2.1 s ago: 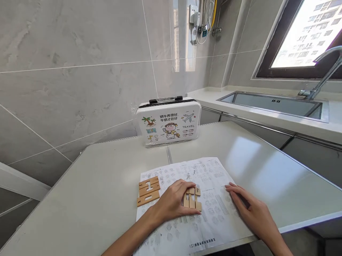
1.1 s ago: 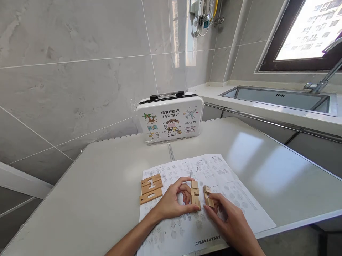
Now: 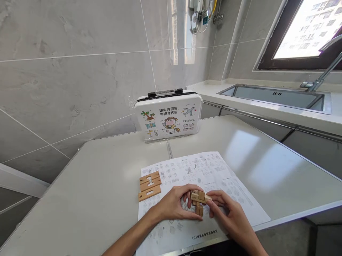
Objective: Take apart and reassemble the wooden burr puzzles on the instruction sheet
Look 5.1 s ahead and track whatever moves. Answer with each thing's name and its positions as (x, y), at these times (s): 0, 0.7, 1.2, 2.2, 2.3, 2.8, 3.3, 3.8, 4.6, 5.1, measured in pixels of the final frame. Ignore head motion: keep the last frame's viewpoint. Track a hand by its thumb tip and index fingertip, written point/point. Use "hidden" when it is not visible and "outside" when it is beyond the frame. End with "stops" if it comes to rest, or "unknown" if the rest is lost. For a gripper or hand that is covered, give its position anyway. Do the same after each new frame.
light wooden block burr puzzle: (199, 201) (190, 181) (193, 187) (196, 196) (195, 194) (197, 198) (199, 194) (212, 161) (211, 157) (212, 159)
notched wooden block piece: (200, 198) (190, 178) (193, 182) hidden hidden hidden hidden hidden hidden hidden
left hand: (205, 225)/(204, 194) (196, 196)/(190, 174) (200, 202)/(193, 177) (204, 218)/(200, 187) (202, 214)/(198, 184) (200, 223)/(202, 187) (200, 223)/(197, 181) (199, 213)/(194, 177) (198, 210)/(198, 182) (194, 205)/(197, 185)
right hand: (209, 201)/(206, 198) (193, 200)/(200, 202) (203, 199)/(198, 189) (207, 201)/(202, 194) (208, 197)/(204, 189) (204, 201)/(210, 216) (206, 195)/(211, 214) (216, 161)/(219, 175) (217, 154)/(216, 167) (218, 154)/(223, 173)

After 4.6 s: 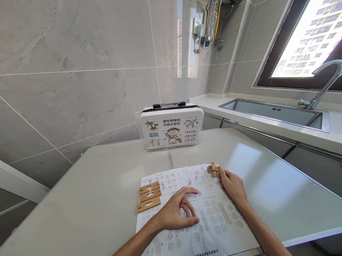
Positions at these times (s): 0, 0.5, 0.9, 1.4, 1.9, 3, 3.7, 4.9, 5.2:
flat wooden slat burr puzzle: (150, 196) (150, 196) (157, 197) (150, 196) (173, 189) (175, 188) (173, 179) (176, 184) (176, 183)
wooden slat with oval slot: (149, 204) (149, 204) (156, 201) (149, 206) (172, 197) (178, 198) (187, 170) (184, 177) (184, 177)
notched flat wooden slat: hidden hidden hidden (150, 194) (172, 187) (177, 187) stops
left hand: (199, 225)/(200, 195) (195, 219)/(199, 198) (167, 204)/(169, 184) (147, 207)/(147, 182) (173, 204)/(171, 177) (170, 184)/(168, 187) (170, 178)/(170, 184) (172, 183)/(176, 190) (172, 183)/(176, 190)
right hand: (219, 167)/(218, 180) (221, 167)/(226, 188) (189, 183)/(202, 195) (183, 194)/(194, 197) (185, 195)/(185, 197) (183, 198)/(187, 199) (188, 174)/(189, 181) (187, 187)/(182, 171) (187, 187)/(181, 171)

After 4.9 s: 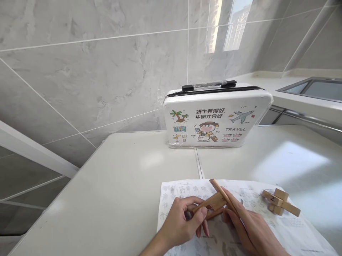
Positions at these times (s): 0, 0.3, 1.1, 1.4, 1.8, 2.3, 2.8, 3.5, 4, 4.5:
flat wooden slat burr puzzle: (212, 204) (211, 203) (212, 205) (215, 206) (214, 205) (214, 205) (213, 209) (215, 210) (212, 201) (195, 183)
wooden slat with oval slot: (223, 196) (223, 195) (221, 197) (213, 204) (213, 205) (214, 205) (217, 209) (216, 211) (213, 203) (195, 183)
left hand: (209, 208)/(212, 215) (208, 208)/(211, 216) (208, 210)/(215, 221) (212, 213)/(217, 226) (214, 214)/(216, 219) (214, 215)/(217, 216) (219, 221)/(218, 221) (223, 229)/(219, 236) (216, 214)/(215, 222) (200, 192)/(203, 193)
right hand: (229, 212)/(221, 187) (229, 214)/(221, 188) (231, 218)/(220, 191) (226, 227)/(214, 200) (227, 223)/(212, 197) (228, 220)/(215, 195) (226, 219)/(218, 191) (225, 215)/(220, 189) (224, 211)/(220, 185) (218, 214)/(210, 199)

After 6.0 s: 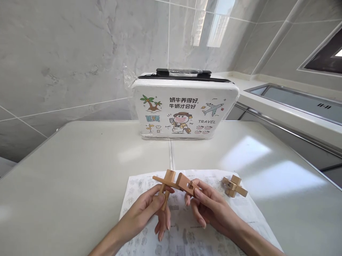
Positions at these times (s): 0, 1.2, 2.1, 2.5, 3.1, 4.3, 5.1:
flat wooden slat burr puzzle: (167, 183) (175, 207) (177, 203) (200, 173) (212, 169) stops
notched flat wooden slat: (186, 184) (168, 205) (171, 195) hidden hidden hidden hidden
left hand: (165, 194)/(177, 192) (176, 225)/(175, 244) (164, 210)/(172, 235) (151, 201)/(162, 218) (120, 166)/(129, 177) (128, 143)/(119, 153) (128, 143)/(119, 153)
right hand: (194, 188)/(192, 196) (183, 207)/(183, 217) (184, 218)/(179, 232) (197, 180)/(191, 185) (211, 167)/(202, 167) (182, 210)/(184, 214) (181, 212)/(185, 216)

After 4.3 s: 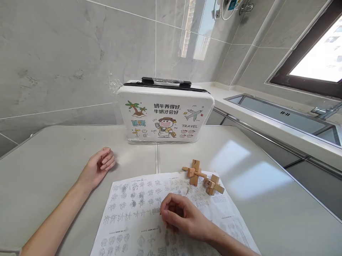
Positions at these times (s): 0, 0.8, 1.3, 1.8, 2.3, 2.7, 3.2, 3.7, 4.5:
light wooden block burr puzzle: (213, 185) (213, 185) (213, 185) (213, 185) (213, 185) (211, 186) (187, 202) (161, 195) (159, 203)
left hand: (111, 149)/(102, 160) (112, 149)/(102, 160) (112, 148)/(103, 160) (112, 149)/(103, 160) (113, 150)/(104, 161) (115, 153)/(109, 161) (123, 162)/(119, 166) (150, 211)/(150, 179) (165, 225)/(159, 197)
right hand: (161, 212)/(165, 217) (160, 214)/(165, 219) (161, 214)/(166, 218) (162, 215)/(166, 219) (207, 189)/(208, 193) (217, 188)/(225, 201) (196, 197)/(197, 211) (167, 200)/(164, 198) (164, 210)/(162, 202)

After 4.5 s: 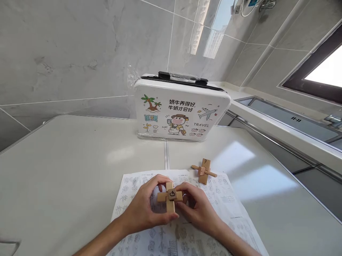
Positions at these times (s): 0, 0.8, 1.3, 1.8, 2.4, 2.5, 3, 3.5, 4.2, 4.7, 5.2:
light wooden block burr puzzle: (170, 196) (170, 194) (171, 187) (172, 187) (171, 186) (171, 186) (170, 186) (171, 185) (163, 184) stops
notched wooden block piece: (170, 205) (168, 205) (154, 179) (153, 183) stops
left hand: (179, 217)/(172, 190) (177, 209)/(171, 188) (159, 185)/(156, 171) (158, 183)/(155, 163) (164, 191)/(166, 188) (164, 190)/(167, 188) (164, 189)/(166, 185) (165, 191)/(164, 190) (162, 189)/(160, 190) (167, 194)/(161, 191) (170, 199)/(162, 169)
right hand: (174, 203)/(173, 196) (178, 194)/(175, 193) (180, 191)/(177, 189) (180, 191)/(177, 188) (180, 190)/(177, 188) (179, 191)/(176, 188) (178, 197)/(174, 195) (174, 208)/(168, 203) (179, 189)/(184, 192) (180, 192)/(188, 197) (178, 195)/(186, 198)

